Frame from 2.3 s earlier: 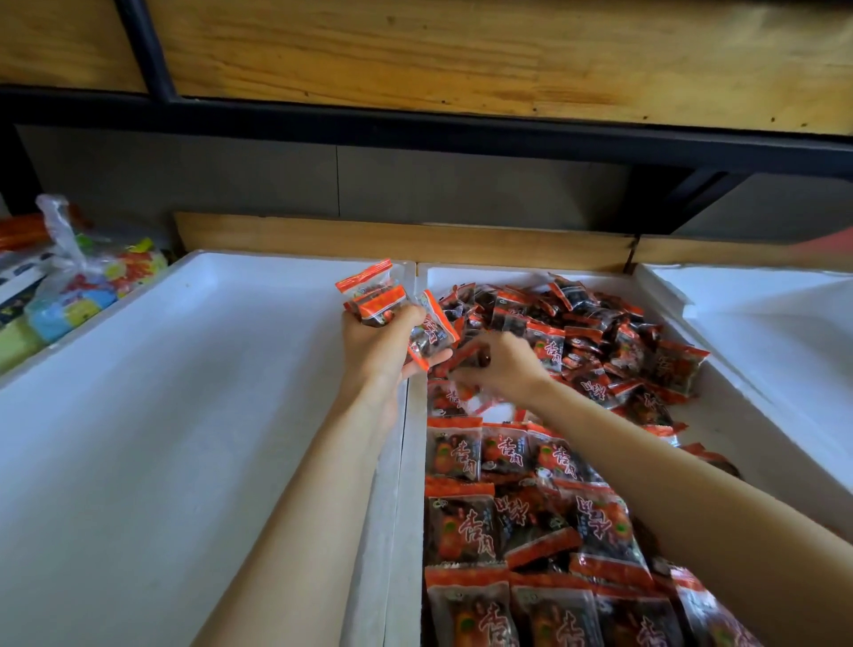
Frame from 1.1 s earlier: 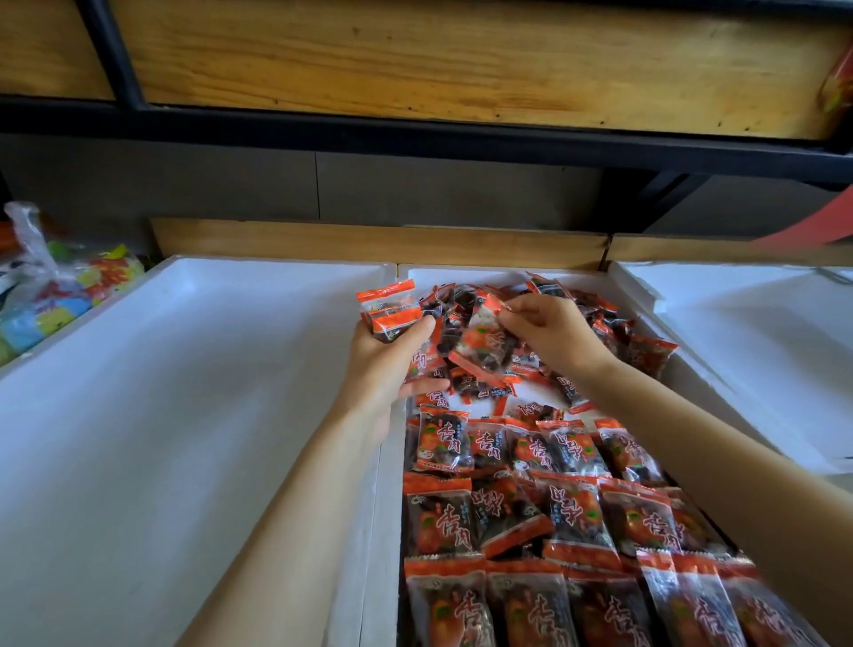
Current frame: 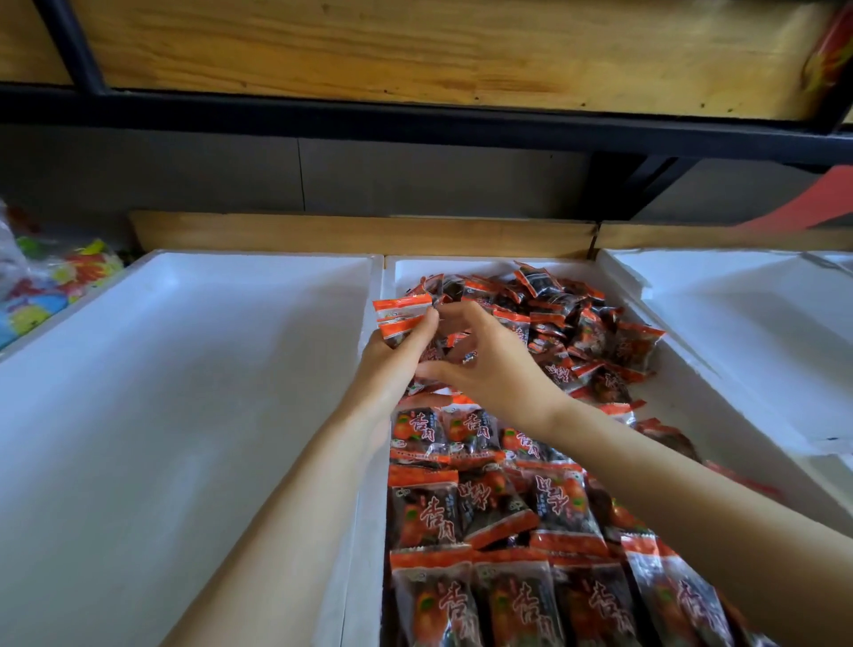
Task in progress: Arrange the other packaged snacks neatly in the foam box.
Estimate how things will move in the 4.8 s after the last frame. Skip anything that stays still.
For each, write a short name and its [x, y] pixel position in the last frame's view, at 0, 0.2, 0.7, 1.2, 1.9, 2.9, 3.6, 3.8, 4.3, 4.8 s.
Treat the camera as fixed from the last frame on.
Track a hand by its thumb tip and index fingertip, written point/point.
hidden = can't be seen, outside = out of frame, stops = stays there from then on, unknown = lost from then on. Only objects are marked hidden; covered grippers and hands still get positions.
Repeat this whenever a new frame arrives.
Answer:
bunch of red-edged snack packets: [407, 328] [430, 349] [419, 335] [452, 353] [479, 378] [571, 431] stops
red-edged apricot snack packet: hidden hidden [519, 365] [526, 433] [580, 420] [624, 409] [617, 433] stops
stack of red-edged snack packets: hidden hidden hidden hidden hidden hidden hidden hidden [484, 352] [448, 318]
red-edged apricot snack packet: hidden hidden hidden hidden hidden [574, 372] [574, 372] [563, 372] [553, 368] [551, 334]
left hand: [435, 304]/[448, 311] [424, 293]/[448, 307] [411, 319]/[416, 317] [451, 331]/[455, 331] [479, 358]/[479, 342] [593, 429]/[571, 384] [524, 372]/[515, 345] [498, 376]/[487, 344] [486, 341]/[484, 340] [451, 330]/[442, 325]
right hand: [413, 366]/[429, 308] [423, 370]/[439, 319] [519, 355]/[520, 345] [517, 399]/[512, 379] [582, 397]/[584, 405] [607, 372]/[600, 378] [577, 364]/[566, 346] [555, 373]/[564, 340] [544, 384]/[553, 355] [540, 325]/[552, 331]

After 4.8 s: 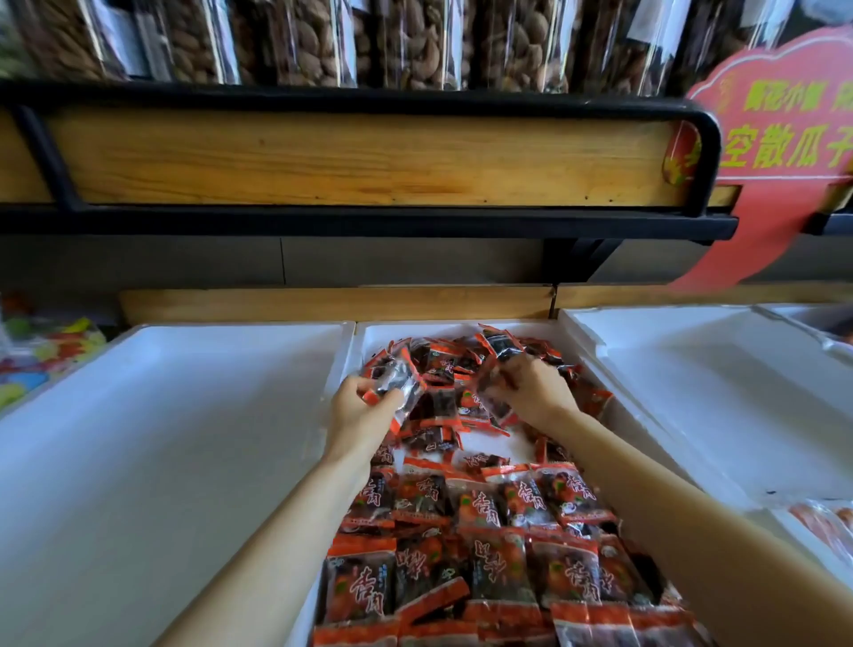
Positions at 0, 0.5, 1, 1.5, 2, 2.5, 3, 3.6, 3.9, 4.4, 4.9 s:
stack of red-edged snack packets: [396, 383] [380, 378] [327, 362] [316, 379] [325, 358] [319, 359] [305, 375] [345, 386] [341, 380] [337, 381] [356, 378]
red-edged apricot snack packet: [493, 395] [377, 381] hidden hidden hidden hidden hidden hidden hidden hidden hidden
red-edged apricot snack packet: hidden hidden [403, 395] [389, 352] [327, 354] hidden hidden hidden hidden hidden hidden
red-edged apricot snack packet: hidden hidden hidden hidden hidden [392, 387] [386, 381] [381, 381] [365, 383] [353, 381] [373, 381]
red-edged apricot snack packet: hidden hidden hidden hidden hidden hidden hidden hidden hidden [426, 400] [454, 400]
left hand: [399, 394]/[389, 389] [361, 353]/[388, 355] [337, 354]/[339, 343] [322, 365]/[325, 362] [344, 349]/[335, 342] [332, 349]/[323, 339] [325, 366]/[314, 368] [348, 353]/[374, 374] [376, 368]/[372, 363] [366, 367]/[352, 368] [386, 369]/[367, 373]
right hand: [489, 385]/[499, 390] [386, 364]/[392, 362] [391, 412]/[413, 405] [399, 355]/[397, 350] [356, 355]/[355, 351] [378, 398]/[401, 367] [405, 351]/[403, 337] [376, 342]/[359, 345] [356, 337]/[349, 334] [400, 420]/[421, 396] [452, 420]/[452, 407]

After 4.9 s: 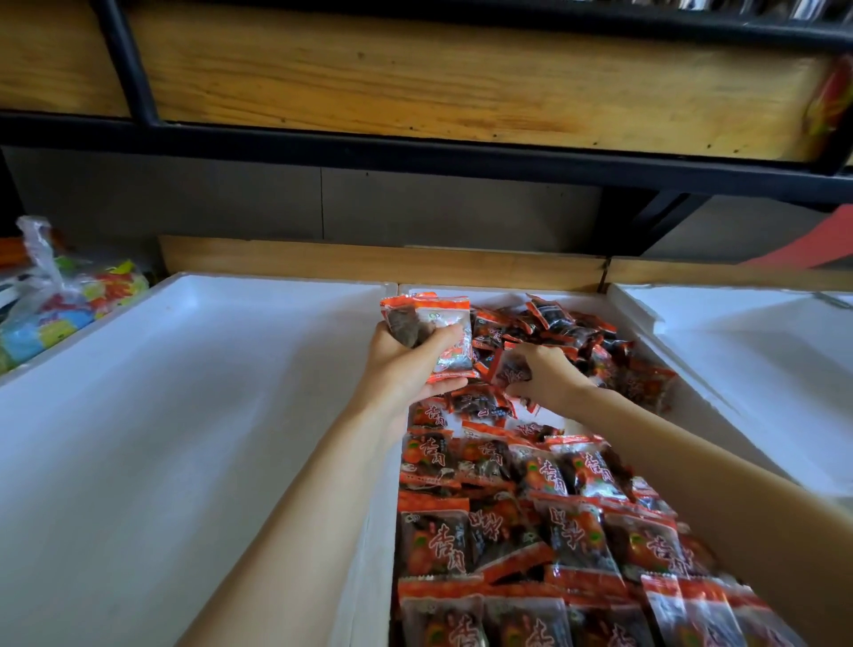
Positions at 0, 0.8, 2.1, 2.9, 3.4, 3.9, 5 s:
stack of red-edged snack packets: [429, 334] [502, 376] [520, 385] [553, 404] [544, 406] [547, 394] [596, 447]
red-edged apricot snack packet: [509, 367] [662, 465] [709, 529] hidden hidden hidden hidden
red-edged apricot snack packet: hidden hidden hidden [626, 427] [630, 434] [692, 445] hidden
left hand: [461, 325]/[441, 329] [547, 383]/[516, 371] [568, 389]/[563, 381] [607, 390]/[616, 401] [600, 393]/[619, 415] [625, 452]/[619, 424] [674, 446]/[671, 448]
right hand: [506, 388]/[506, 374] [691, 456]/[680, 458] [706, 511]/[715, 523] [633, 426]/[615, 425] [681, 424]/[666, 406] [717, 483]/[711, 405] [754, 604]/[752, 585]

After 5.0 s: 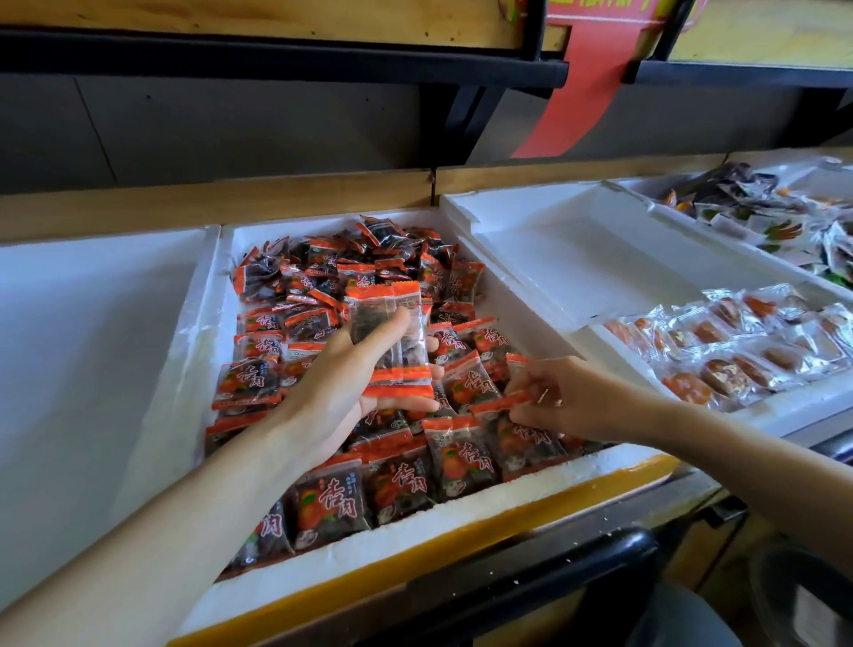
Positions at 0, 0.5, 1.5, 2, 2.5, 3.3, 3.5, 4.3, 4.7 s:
stack of red-edged snack packets: [389, 336] [396, 368] [290, 374] [303, 429] [320, 481] [328, 474] stops
handful of red-edged snack packets: hidden hidden hidden hidden hidden hidden [316, 318] [300, 289] [257, 271]
red-edged apricot snack packet: hidden hidden hidden hidden hidden hidden hidden [390, 289] [358, 254]
left hand: [410, 314]/[427, 319] [334, 321]/[360, 323] [295, 370]/[312, 346] [319, 418]/[303, 398] [343, 456]/[342, 446] [331, 329]/[333, 311] [323, 318]/[323, 301] [294, 282]/[291, 294] [232, 259]/[248, 263]
right hand: [503, 419]/[503, 406] [359, 405]/[380, 329] [370, 436]/[375, 435] [381, 433]/[378, 428] [383, 435]/[378, 431] [395, 314]/[387, 295] [371, 319]/[372, 310] [383, 302]/[389, 298] [357, 223]/[366, 214]

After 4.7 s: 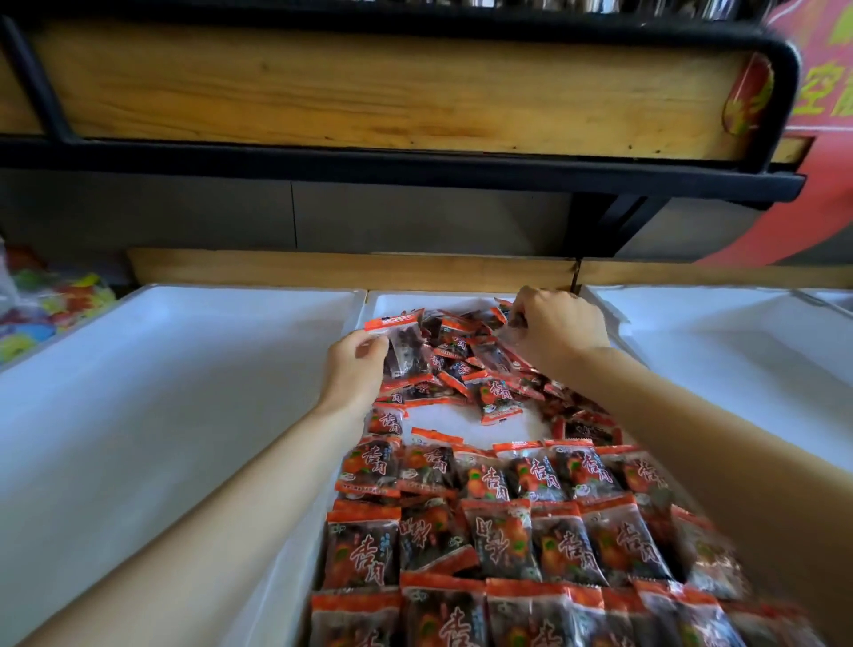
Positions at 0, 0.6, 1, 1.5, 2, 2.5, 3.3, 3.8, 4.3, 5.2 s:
handful of red-edged snack packets: [400, 350] [371, 372] [349, 368] [337, 366] [349, 370] [356, 380] [353, 373] [344, 371] [342, 343] [359, 353]
red-edged apricot snack packet: [500, 347] [424, 362] hidden hidden hidden hidden hidden hidden hidden hidden
red-edged apricot snack packet: hidden hidden [452, 340] [419, 419] stops
red-edged apricot snack packet: [494, 396] [494, 396] [494, 396] [493, 395] [492, 395] [488, 400] [477, 428] stops
red-edged apricot snack packet: hidden hidden hidden hidden hidden hidden [428, 379] [378, 341] [348, 338] hidden
left hand: [381, 334]/[393, 340] [389, 352]/[390, 358] [368, 360]/[356, 355] [346, 346]/[350, 343] [354, 344]/[361, 347] [362, 353]/[370, 356] [360, 351]/[368, 355] [351, 347]/[348, 357] [371, 322]/[360, 336] [372, 339]/[364, 341]
right hand: [505, 316]/[515, 307] [419, 340]/[422, 342] [463, 333]/[479, 334] [438, 423]/[449, 426] [480, 404]/[493, 353] [480, 391]/[482, 386] [422, 396]/[436, 375] [395, 337]/[383, 331] [360, 360]/[361, 336] [495, 371]/[502, 372]

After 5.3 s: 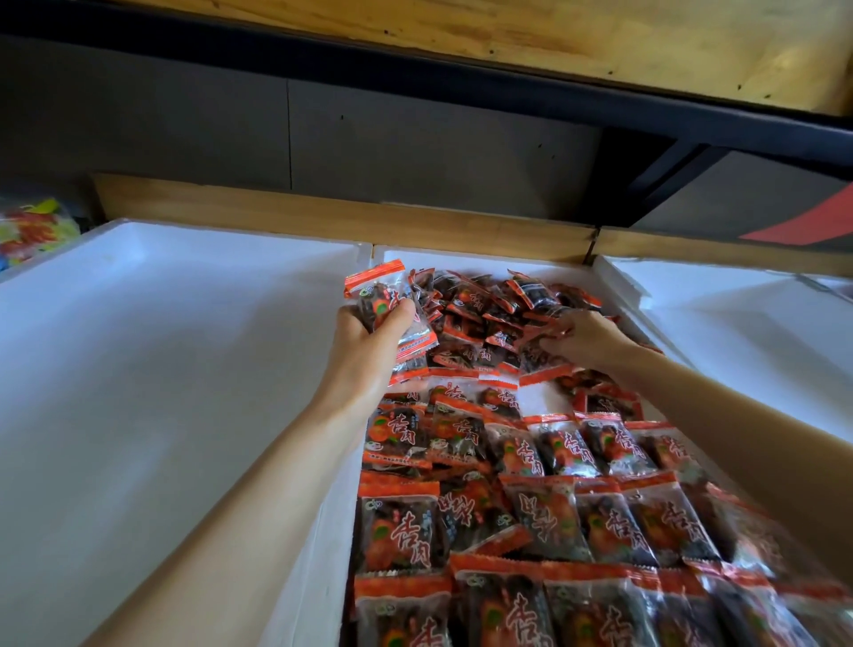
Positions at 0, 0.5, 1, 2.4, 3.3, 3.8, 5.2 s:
handful of red-edged snack packets: [389, 311] [392, 316] [371, 307] [338, 295] [340, 290] [338, 285] [319, 281]
red-edged apricot snack packet: [542, 352] [542, 395] [533, 400] hidden hidden hidden hidden
red-edged apricot snack packet: hidden hidden hidden [403, 299] [370, 302] [372, 301] hidden
left hand: [408, 296]/[391, 298] [412, 302]/[395, 304] [391, 291]/[378, 297] [355, 279]/[344, 289] [350, 241]/[346, 269] [360, 266]/[339, 260] [325, 249]/[319, 258]
right hand: [541, 343]/[546, 346] [542, 394]/[553, 387] [444, 361]/[463, 329] [405, 295]/[401, 293] [365, 301]/[375, 288] [374, 287]/[367, 289] [407, 293]/[415, 290]

